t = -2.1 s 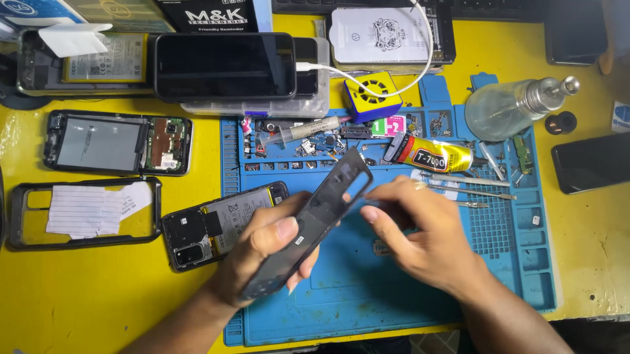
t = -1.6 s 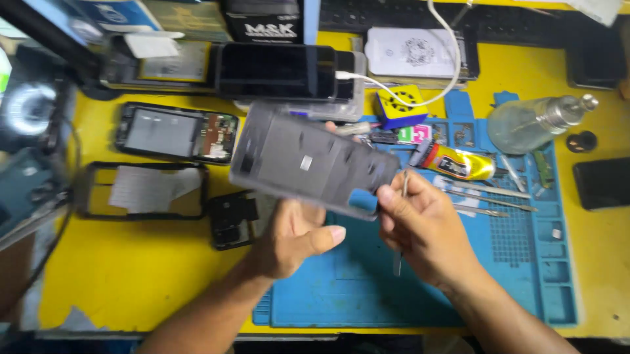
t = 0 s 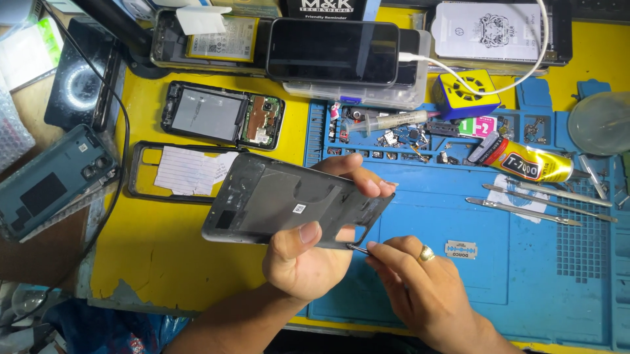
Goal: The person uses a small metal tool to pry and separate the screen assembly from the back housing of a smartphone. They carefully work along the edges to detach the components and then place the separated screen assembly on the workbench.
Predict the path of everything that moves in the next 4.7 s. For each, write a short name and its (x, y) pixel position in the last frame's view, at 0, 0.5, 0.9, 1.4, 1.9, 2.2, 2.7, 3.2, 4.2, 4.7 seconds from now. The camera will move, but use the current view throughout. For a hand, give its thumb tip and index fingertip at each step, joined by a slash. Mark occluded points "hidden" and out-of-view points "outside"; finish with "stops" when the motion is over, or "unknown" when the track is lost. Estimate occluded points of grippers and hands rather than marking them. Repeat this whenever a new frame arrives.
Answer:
dark gray phone back cover: (297, 204) (306, 204) (307, 204) (308, 180) stops
thin metal pry tool: (360, 250) (358, 254) (366, 254) (377, 242) (371, 233) (372, 237) (378, 236) (377, 241) (380, 247) (380, 250)
left hand: (314, 231)/(355, 163) (324, 233)/(367, 168) (325, 230)/(368, 168) (300, 187)/(357, 143) (303, 195)/(355, 146) (303, 190)/(356, 145) (303, 187)/(358, 145) (301, 179)/(355, 142) stops
right hand: (375, 263)/(373, 243) (384, 261)/(365, 252) (374, 267)/(365, 248) (392, 250)/(390, 232) (397, 242)/(381, 227) (381, 252)/(375, 228) (387, 250)/(386, 232) (380, 255)/(383, 242) (369, 263)/(377, 242) (368, 262)/(375, 244)

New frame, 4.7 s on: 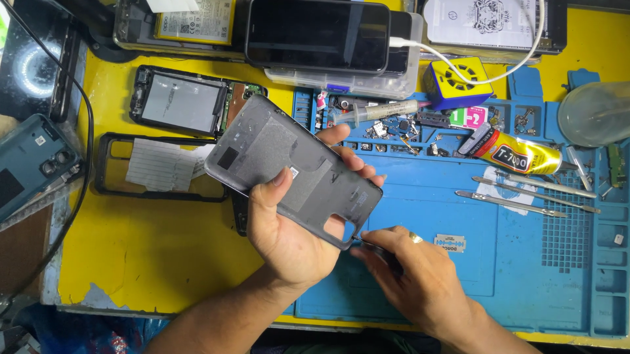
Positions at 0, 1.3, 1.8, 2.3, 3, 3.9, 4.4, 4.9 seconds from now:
dark gray phone back cover: (293, 173) (295, 175) (298, 176) (304, 178) (323, 175) (366, 169) (389, 198) (402, 200)
thin metal pry tool: (370, 245) (362, 238) (350, 248) (382, 217) (405, 218) (452, 209) (435, 184) (416, 190)
left hand: (286, 174)/(343, 134) (291, 184)/(349, 138) (295, 187)/(352, 141) (301, 188)/(358, 143) (293, 167)/(370, 136) (349, 175)/(399, 149) (386, 206)/(422, 187) (405, 220)/(416, 207)
right hand: (358, 257)/(365, 239) (368, 250)/(369, 234) (371, 255)/(353, 246) (388, 231)/(388, 217) (408, 229)/(403, 217) (445, 220)/(429, 188) (447, 193)/(448, 179) (440, 200)/(429, 185)

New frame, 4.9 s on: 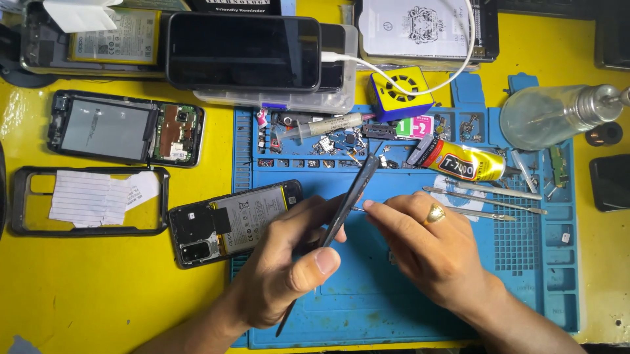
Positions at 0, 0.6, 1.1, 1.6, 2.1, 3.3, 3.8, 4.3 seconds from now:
thin metal pry tool: (359, 209) (360, 215) (361, 216) (359, 217) (357, 217) (346, 227) (356, 228) (371, 217)
left hand: (331, 254)/(356, 231) (332, 247)/(346, 245) (324, 240)/(342, 248) (322, 238)/(343, 247) (319, 231)/(346, 236) (332, 246)/(363, 219) (320, 235)/(338, 260) (317, 229)/(357, 232)
right hand: (383, 219)/(371, 204) (374, 225)/(361, 208) (377, 220)/(366, 210) (378, 223)/(361, 211) (371, 224)/(360, 212) (372, 233)/(352, 223) (355, 245)/(362, 224) (375, 230)/(367, 212)

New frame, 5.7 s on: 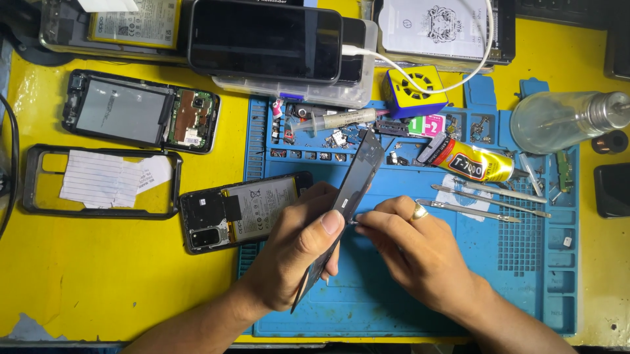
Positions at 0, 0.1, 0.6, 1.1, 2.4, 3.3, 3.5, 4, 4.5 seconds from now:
dark gray phone back cover: (340, 214) (340, 214) (338, 213) (340, 215) (337, 211) (338, 211) (340, 212) (337, 208) (323, 197)
thin metal pry tool: (354, 222) (355, 222) (372, 223) (351, 222) (351, 233) (343, 233) (344, 235) (350, 238) (367, 234)
left hand: (338, 218)/(346, 247) (338, 218)/(342, 249) (335, 217)/(364, 226) (342, 226)/(367, 218) (329, 208)/(347, 236) (335, 213)/(340, 243) (337, 214)/(343, 247) (331, 211)/(340, 234) (308, 197)/(353, 197)
right hand: (369, 231)/(361, 219) (371, 230)/(358, 219) (370, 237)/(359, 202) (372, 230)/(360, 217) (354, 248)/(352, 229) (367, 237)/(348, 233) (376, 238)/(349, 235) (361, 250)/(350, 237) (384, 239)/(362, 207)

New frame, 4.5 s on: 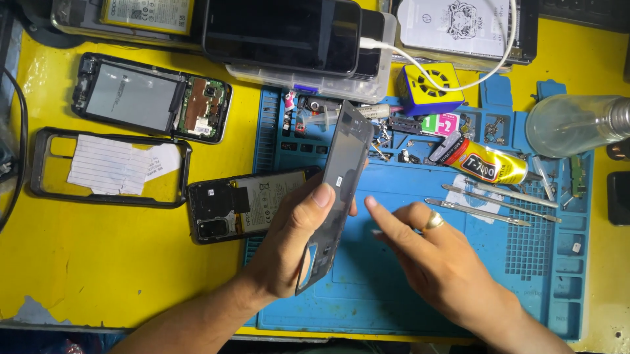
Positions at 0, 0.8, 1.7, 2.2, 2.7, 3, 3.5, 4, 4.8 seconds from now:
thin metal pry tool: (377, 232) (344, 243) (349, 242) (347, 245) (346, 246) (346, 246) (353, 251) (352, 252) (340, 251)
left hand: (323, 191)/(366, 193) (329, 194)/(372, 179) (321, 186)/(372, 177) (317, 183)/(353, 214) (316, 185)/(367, 180) (316, 181)/(350, 216) stops
right hand: (394, 237)/(373, 204) (383, 248)/(352, 236) (362, 253)/(352, 240) (360, 253)/(346, 243) (371, 249)/(348, 240) (362, 255)/(351, 241) (351, 266)/(351, 247) (350, 271)/(345, 246) (367, 251)/(348, 244)

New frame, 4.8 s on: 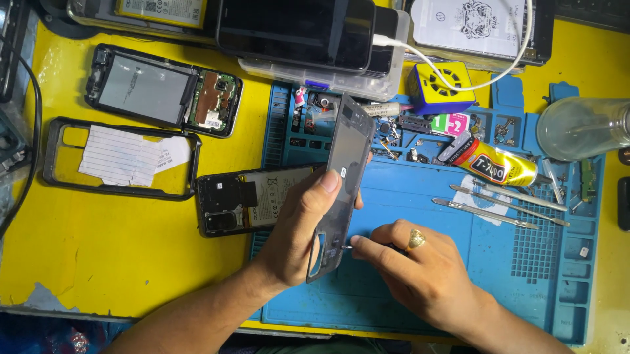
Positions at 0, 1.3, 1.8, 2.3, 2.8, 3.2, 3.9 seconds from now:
left hand: (328, 178)/(356, 211) (323, 176)/(369, 191) (325, 175)/(359, 204) (317, 174)/(352, 203) (324, 180)/(354, 205) (322, 181)/(356, 206) (313, 181)/(357, 190)
right hand: (375, 248)/(356, 240) (365, 260)/(350, 248) (366, 260)/(350, 252) (364, 261)/(346, 237) (368, 250)/(356, 241) (367, 259)/(348, 244) (355, 274)/(356, 250)

